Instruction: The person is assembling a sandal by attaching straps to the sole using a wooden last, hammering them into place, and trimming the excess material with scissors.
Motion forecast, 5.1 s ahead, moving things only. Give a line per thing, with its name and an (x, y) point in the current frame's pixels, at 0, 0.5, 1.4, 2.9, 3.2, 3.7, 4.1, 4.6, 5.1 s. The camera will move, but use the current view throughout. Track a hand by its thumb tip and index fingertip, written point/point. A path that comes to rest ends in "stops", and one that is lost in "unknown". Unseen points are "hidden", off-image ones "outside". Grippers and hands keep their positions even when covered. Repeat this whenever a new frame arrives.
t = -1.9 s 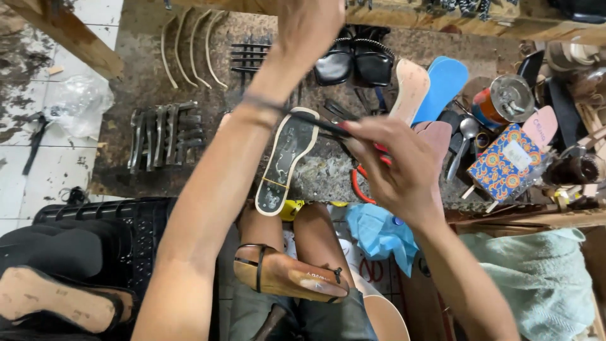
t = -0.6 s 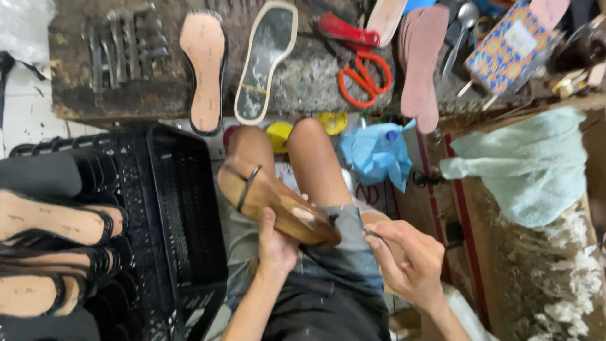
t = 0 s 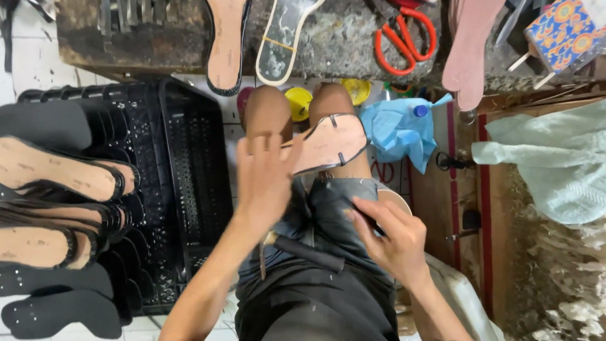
wooden shoe last with sandal sole: (317, 145) (302, 139) (302, 146) (295, 173) (296, 176) (323, 168) (311, 149) (301, 146) (301, 145)
thin black strap: (377, 230) (336, 190) (329, 206) (318, 203) (314, 205) (321, 178) (311, 160) (292, 153) (289, 152)
left hand: (278, 175)/(299, 135) (279, 171)/(274, 143) (281, 178)/(283, 157) (274, 209)/(261, 176) (273, 213)/(259, 182) (272, 175)/(264, 165) (285, 181)/(300, 156) (287, 182)/(289, 138) (288, 182)/(279, 138)
right hand: (349, 215)/(354, 202) (316, 181)/(313, 189) (301, 179)/(302, 186) (361, 217)/(359, 227) (358, 215)/(356, 225) (326, 199)/(322, 208) (314, 178)/(307, 186) (308, 186)/(306, 193) (304, 187)/(304, 197)

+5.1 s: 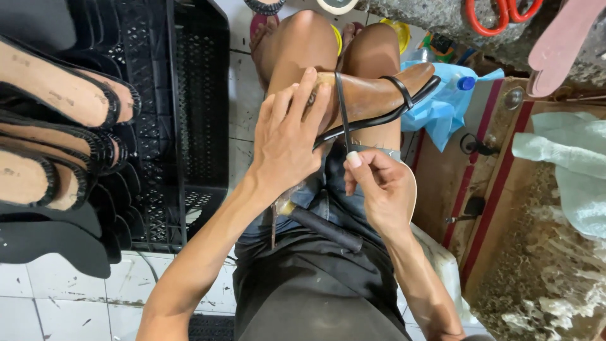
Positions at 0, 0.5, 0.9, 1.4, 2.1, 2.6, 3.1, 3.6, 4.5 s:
wooden shoe last with sandal sole: (358, 102) (362, 104) (362, 101) (359, 97) (355, 94) (348, 86) (348, 93) (378, 138) (345, 139)
thin black strap: (342, 109) (350, 108) (341, 105) (336, 102) (330, 97) (332, 87) (334, 88) (373, 149) (359, 142)
left hand: (319, 141)/(328, 87) (321, 135)/(331, 92) (319, 134)/(328, 86) (318, 137)/(325, 83) (313, 141)/(323, 76) (312, 135)/(322, 71) (313, 135)/(326, 69) (335, 167)/(327, 116) (323, 149)/(291, 93)
right hand: (353, 157)/(348, 167) (365, 160)/(360, 173) (345, 155)/(342, 162) (337, 144)/(334, 151) (324, 131)/(323, 143) (326, 107)/(344, 75) (322, 121)/(346, 77) (388, 197)/(388, 170) (376, 166)/(375, 137)

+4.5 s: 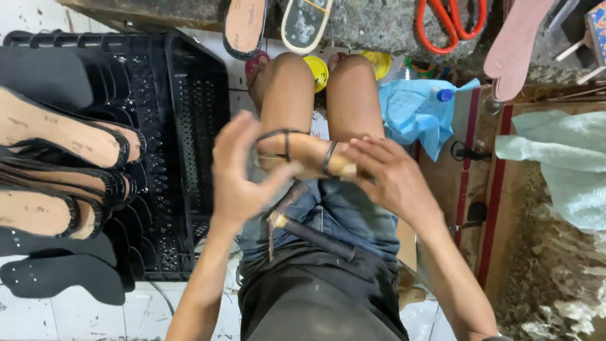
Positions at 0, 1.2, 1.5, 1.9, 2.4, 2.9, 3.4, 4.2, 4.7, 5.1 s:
wooden shoe last with sandal sole: (317, 156) (275, 132) (277, 150) (293, 159) (303, 147) (318, 145) (318, 134) (308, 105) (302, 103) (301, 115)
thin black strap: (329, 157) (279, 136) (280, 159) (289, 175) (323, 176) (331, 147) (317, 135) hidden hidden hidden
left hand: (295, 167)/(260, 124) (250, 133)/(301, 131) (227, 147)/(295, 139) (237, 154)/(314, 148) (300, 170)/(277, 141) (288, 156)/(266, 136) (334, 160)/(327, 119) (331, 123)/(322, 94) (321, 114)/(313, 90) (321, 137)/(308, 99)
right hand: (349, 177)/(342, 151) (314, 206)/(308, 181) (308, 226)/(310, 206) (308, 242)/(312, 221) (322, 216)/(347, 182) (365, 167)/(362, 136) (350, 154)/(349, 127) outside outside outside

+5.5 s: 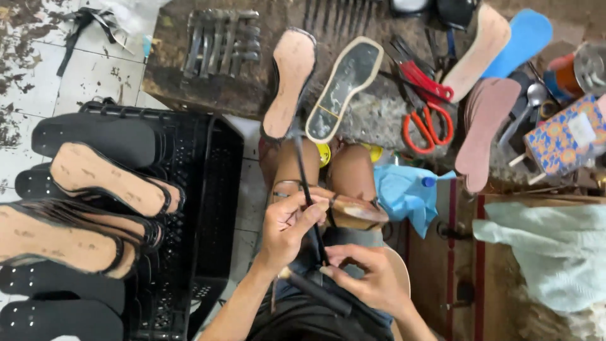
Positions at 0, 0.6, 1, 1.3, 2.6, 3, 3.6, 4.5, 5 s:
wooden shoe last with sandal sole: (331, 207) (326, 218) (330, 217) (335, 216) (351, 196) (352, 197) (356, 194) (347, 239) (346, 260)
thin black strap: (331, 208) (332, 220) (331, 218) (352, 241) hidden hidden hidden (333, 259) (334, 276)
thin black strap: (309, 199) (385, 279) (387, 290) (403, 301) (366, 258) (367, 259) (370, 259) (350, 259) (347, 266)
left hand: (320, 206)/(330, 201) (318, 230)/(328, 241) (319, 221)/(331, 208) (356, 231)/(314, 179) (328, 213)/(336, 203) (324, 210)/(340, 207) (327, 206)/(354, 200) (328, 272)/(327, 217) (323, 284)/(327, 236)
right hand: (325, 268)/(326, 254) (380, 251)/(371, 239) (377, 267)/(366, 258) (396, 280)/(384, 276) (352, 224)/(351, 224) (350, 223)/(350, 224) (350, 222)/(349, 226) (382, 292)/(378, 294) (360, 284)/(360, 287)

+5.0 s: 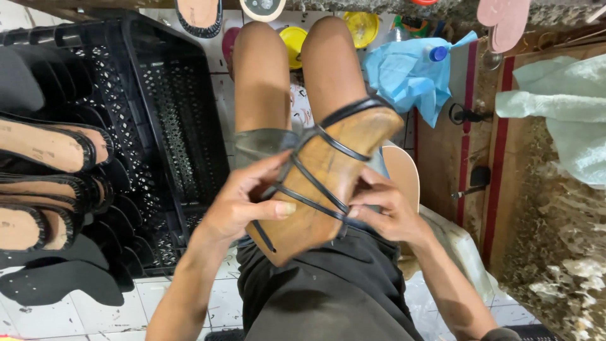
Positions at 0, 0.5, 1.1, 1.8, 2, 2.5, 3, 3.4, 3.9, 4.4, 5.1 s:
wooden shoe last with sandal sole: (320, 180) (340, 122) (329, 105) (329, 107) (329, 105) (321, 97) (309, 88) (307, 81) (332, 109) (304, 144) (299, 91)
thin black strap: (308, 203) (323, 127) (303, 89) (304, 92) (303, 91) (294, 91) hidden hidden hidden (301, 150) hidden
thin black strap: (322, 188) (334, 135) (312, 114) (314, 115) (311, 111) (300, 103) hidden hidden hidden (314, 144) hidden
left hand: (294, 214)/(294, 154) (321, 175)/(325, 142) (288, 136)/(311, 94) (288, 141)/(307, 94) (293, 142)/(303, 93) (290, 141)/(294, 81) (288, 137)/(289, 73) (286, 132)/(288, 65) (327, 170)/(312, 104) (254, 116)/(248, 116) (323, 99)/(308, 78)
right hand: (338, 208)/(341, 210) (333, 150)/(328, 164) (319, 146)/(318, 145) (317, 156)/(314, 161) (310, 146)/(311, 159) (297, 128)/(300, 144) (290, 109)/(290, 73) (289, 90)/(286, 65) (329, 166)/(343, 135) (357, 134)/(328, 115) outside

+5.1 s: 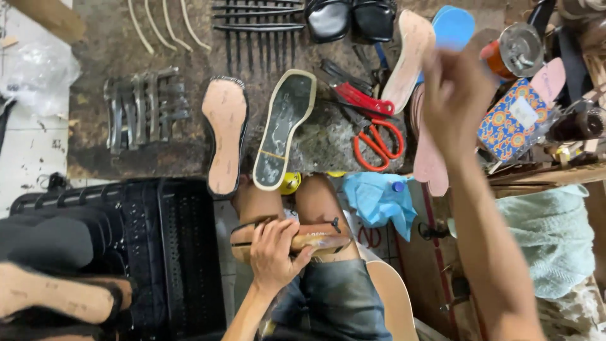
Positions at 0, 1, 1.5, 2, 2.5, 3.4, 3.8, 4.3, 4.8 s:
wooden shoe last with sandal sole: (294, 239) (303, 234) (292, 249) (306, 279) (332, 292) (334, 291) (322, 284) (297, 268) (302, 252)
thin black strap: hidden hidden (293, 249) hidden hidden hidden hidden (301, 267) (287, 258)
thin black strap: hidden hidden (299, 244) hidden hidden hidden hidden (308, 263) (299, 254)
braided black strap: hidden (458, 36) (375, 296) outside (344, 329) (340, 323) (325, 309) (283, 284) (285, 280)
left hand: (311, 246)/(299, 227) (300, 239)/(292, 224) (267, 257)/(239, 242) (303, 297)/(292, 286) (328, 340)/(337, 339) outside (311, 312)/(315, 313) (269, 282)/(246, 270) (282, 299)/(279, 260)
right hand: (432, 55)/(432, 65) (463, 50)/(458, 62) (369, 271)/(361, 263) (357, 303)/(341, 301) (347, 336)/(344, 334) (344, 332)/(344, 340) (340, 329)/outside (310, 311)/(307, 317) (296, 284)/(298, 297)

